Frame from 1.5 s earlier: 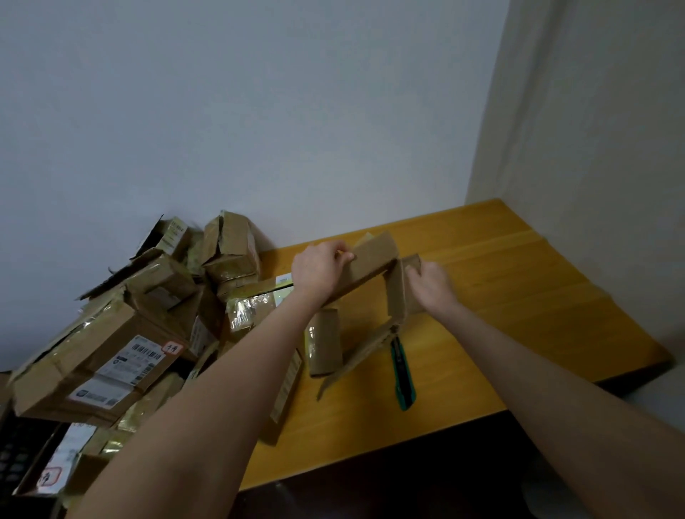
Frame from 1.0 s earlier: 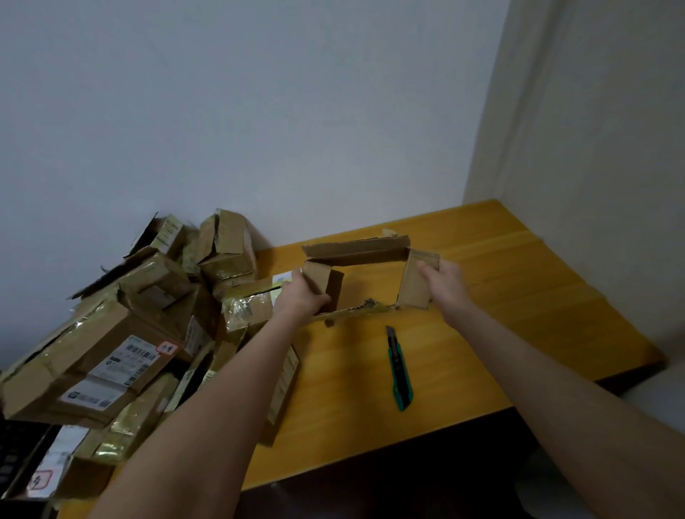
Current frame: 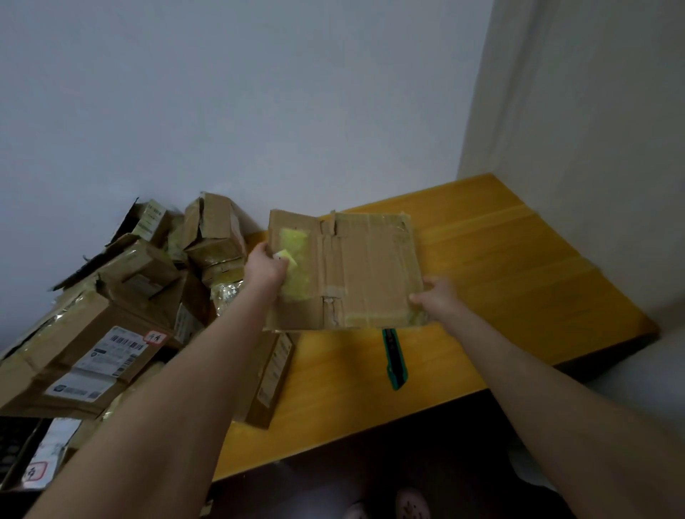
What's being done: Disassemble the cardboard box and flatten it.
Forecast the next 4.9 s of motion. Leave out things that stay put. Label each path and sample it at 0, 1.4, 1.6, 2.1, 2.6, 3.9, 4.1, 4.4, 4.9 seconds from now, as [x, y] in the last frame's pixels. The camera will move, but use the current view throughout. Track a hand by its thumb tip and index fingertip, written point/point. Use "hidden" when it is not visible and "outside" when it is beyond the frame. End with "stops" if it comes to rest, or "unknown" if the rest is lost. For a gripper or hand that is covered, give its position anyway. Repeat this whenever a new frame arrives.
cardboard box with yellow tape patch: [345, 271] [375, 326] [376, 331] [379, 336] [379, 333] [370, 272] [389, 253] [432, 232] [462, 223]
left hand: [282, 259]/[271, 244] [326, 327]/[311, 293] [352, 323]/[347, 295] [369, 321]/[362, 299] [368, 317]/[360, 296] [321, 238]/[314, 232] [340, 221]/[330, 214] [402, 219]/[383, 206] [445, 215]/[421, 204]
right hand: [409, 296]/[418, 284] [370, 349]/[376, 314] [361, 353]/[364, 327] [368, 316]/[373, 292] [368, 313]/[373, 291] [405, 287]/[453, 274] [419, 260]/[468, 249] [466, 234]/[506, 212] [486, 218]/[507, 193]

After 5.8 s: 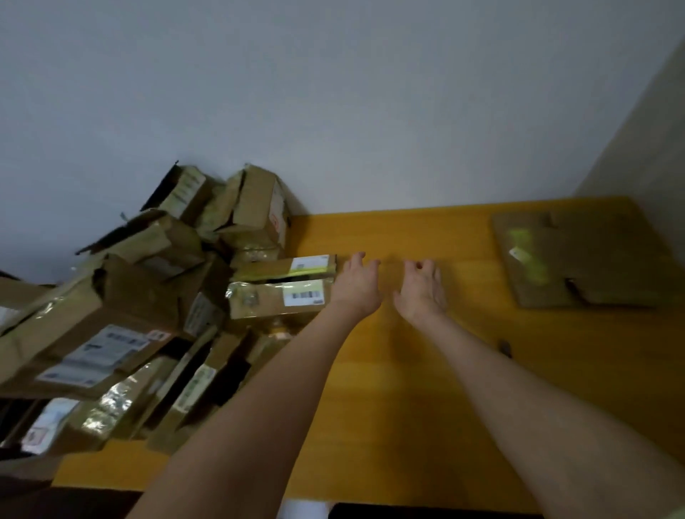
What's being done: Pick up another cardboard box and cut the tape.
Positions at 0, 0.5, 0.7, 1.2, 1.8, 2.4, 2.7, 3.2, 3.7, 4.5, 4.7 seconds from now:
small cardboard box with clear tape and white label: [260, 353] [260, 353] [256, 386] [288, 367] [381, 344] [398, 332] [390, 328] [368, 349] [310, 361] [310, 355] [310, 355]
green utility knife: [505, 349] [505, 349] [505, 349] [505, 349] [505, 349] [505, 349] [506, 387] [434, 377] [381, 382] [385, 411] [383, 413]
left hand: [377, 289]/[373, 257] [269, 303]/[252, 279] [251, 332]/[241, 327] [273, 316]/[277, 320] [356, 334]/[362, 298] [412, 362]/[386, 300] [405, 373]/[380, 290] [361, 383]/[364, 304] [271, 405]/[304, 329] [281, 393]/[304, 325] [278, 396]/[304, 326]
right hand: [395, 287]/[404, 266] [292, 324]/[308, 303] [286, 356]/[306, 338] [344, 345]/[333, 364] [385, 354]/[413, 335] [429, 363]/[444, 350] [466, 402]/[502, 379] [422, 414]/[450, 394] [346, 399]/[359, 392] [342, 414]/[361, 388] [339, 418]/[355, 385]

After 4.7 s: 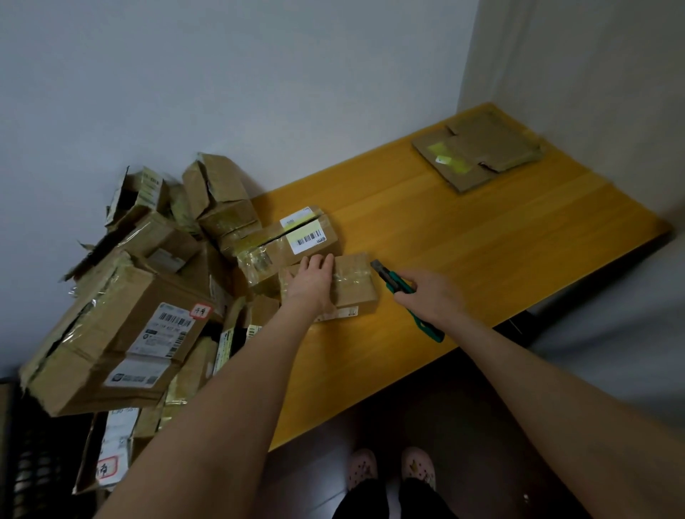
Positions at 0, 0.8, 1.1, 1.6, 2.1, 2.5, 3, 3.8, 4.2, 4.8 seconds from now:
small cardboard box with clear tape and white label: [334, 287] [333, 288] [335, 287] [349, 261] [347, 280] [348, 289] [347, 279] [344, 278] stops
green utility knife: [409, 301] [417, 310] [423, 317] [383, 269] [382, 260] [375, 264] [381, 262] [371, 287] [372, 294] [400, 333]
left hand: [333, 312]/[328, 251] [333, 311]/[327, 251] [335, 312]/[328, 250] [370, 271]/[316, 235] [330, 249]/[304, 229] [329, 262]/[314, 240] [330, 251]/[319, 233] [330, 250]/[318, 234] [326, 255]/[312, 238] [316, 257]/[301, 241]
right hand: [393, 290]/[390, 270] [401, 303]/[393, 278] [407, 309]/[400, 294] [379, 258]/[382, 261] [368, 248]/[371, 243] [363, 252]/[367, 247] [373, 258]/[373, 248] [359, 279]/[352, 245] [356, 286]/[350, 260] [385, 335]/[371, 302]

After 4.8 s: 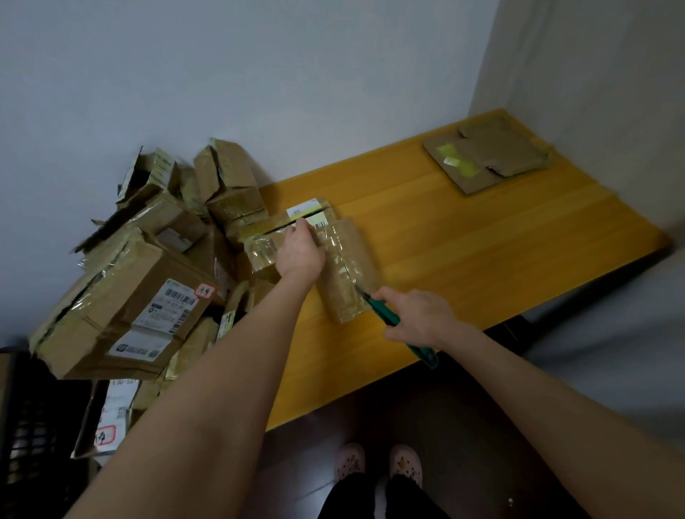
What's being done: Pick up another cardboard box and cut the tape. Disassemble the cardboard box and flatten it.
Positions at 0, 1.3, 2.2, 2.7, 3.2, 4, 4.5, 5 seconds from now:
small cardboard box with clear tape and white label: [342, 270] [330, 278] [331, 275] [330, 276] [334, 271] [341, 293] [346, 297] [346, 299]
green utility knife: [398, 325] [387, 256] [418, 289] [424, 301] [429, 295] [389, 257] [418, 298] [418, 298]
left hand: [321, 246]/[307, 229] [340, 305]/[320, 235] [346, 302]/[340, 240] [348, 302]/[340, 239] [356, 294]/[333, 237] [348, 282]/[309, 249] [356, 295]/[309, 253] [336, 281]/[322, 278]
right hand: [384, 325]/[373, 293] [374, 260]/[378, 261] [398, 285]/[400, 269] [401, 300]/[402, 283] [410, 287]/[416, 282] [374, 267]/[384, 262] [349, 283]/[356, 289] [356, 282]/[364, 293]

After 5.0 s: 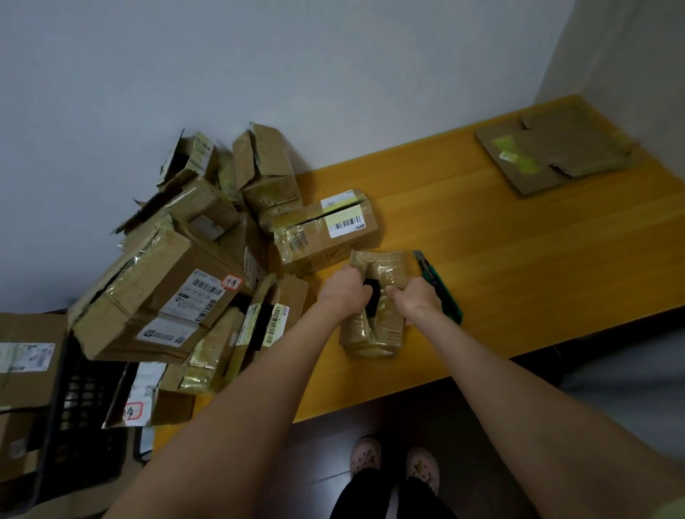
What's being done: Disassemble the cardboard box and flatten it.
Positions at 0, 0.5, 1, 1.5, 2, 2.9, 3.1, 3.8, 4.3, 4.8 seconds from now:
small cardboard box with clear tape and white label: [375, 303] [392, 297] [385, 281] [397, 278] [392, 277] [380, 280] [380, 282] [390, 263] [384, 261] [402, 265]
left hand: [365, 284]/[351, 279] [369, 265]/[367, 281] [363, 254]/[365, 262] [380, 256]/[379, 265] [380, 250]/[374, 253] [380, 239]/[372, 240] [373, 235]/[369, 235] [350, 262]/[339, 248] [331, 230]/[344, 252] [351, 235]/[353, 218]
right hand: [387, 286]/[394, 298] [387, 284]/[426, 287] [427, 286]/[423, 275] [433, 279]/[446, 264] [453, 259]/[452, 270] [398, 270]/[435, 236] [415, 250]/[421, 250] [446, 238]/[445, 252] [450, 259]/[445, 261] [430, 276]/[442, 245]

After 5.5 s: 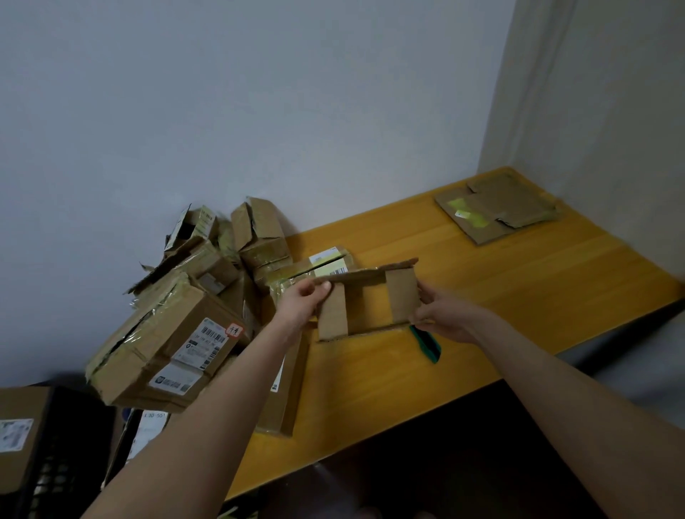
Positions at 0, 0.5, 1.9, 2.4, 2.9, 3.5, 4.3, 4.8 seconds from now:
small cardboard box with clear tape and white label: [367, 301] [375, 297] [342, 317] [392, 335] [380, 342] [380, 349] [377, 350] [381, 329]
left hand: [329, 285]/[328, 281] [336, 269]/[333, 267] [304, 310]/[284, 299] [358, 330]/[339, 320] [372, 335]/[360, 306] [371, 345]/[362, 323] [350, 352]/[324, 332] [348, 326]/[323, 340]
right hand: [410, 323]/[401, 282] [398, 298]/[404, 295] [416, 293]/[421, 283] [402, 356]/[400, 328] [382, 341]/[382, 310] [373, 346]/[374, 320] [398, 352]/[413, 314] [402, 313]/[431, 282]

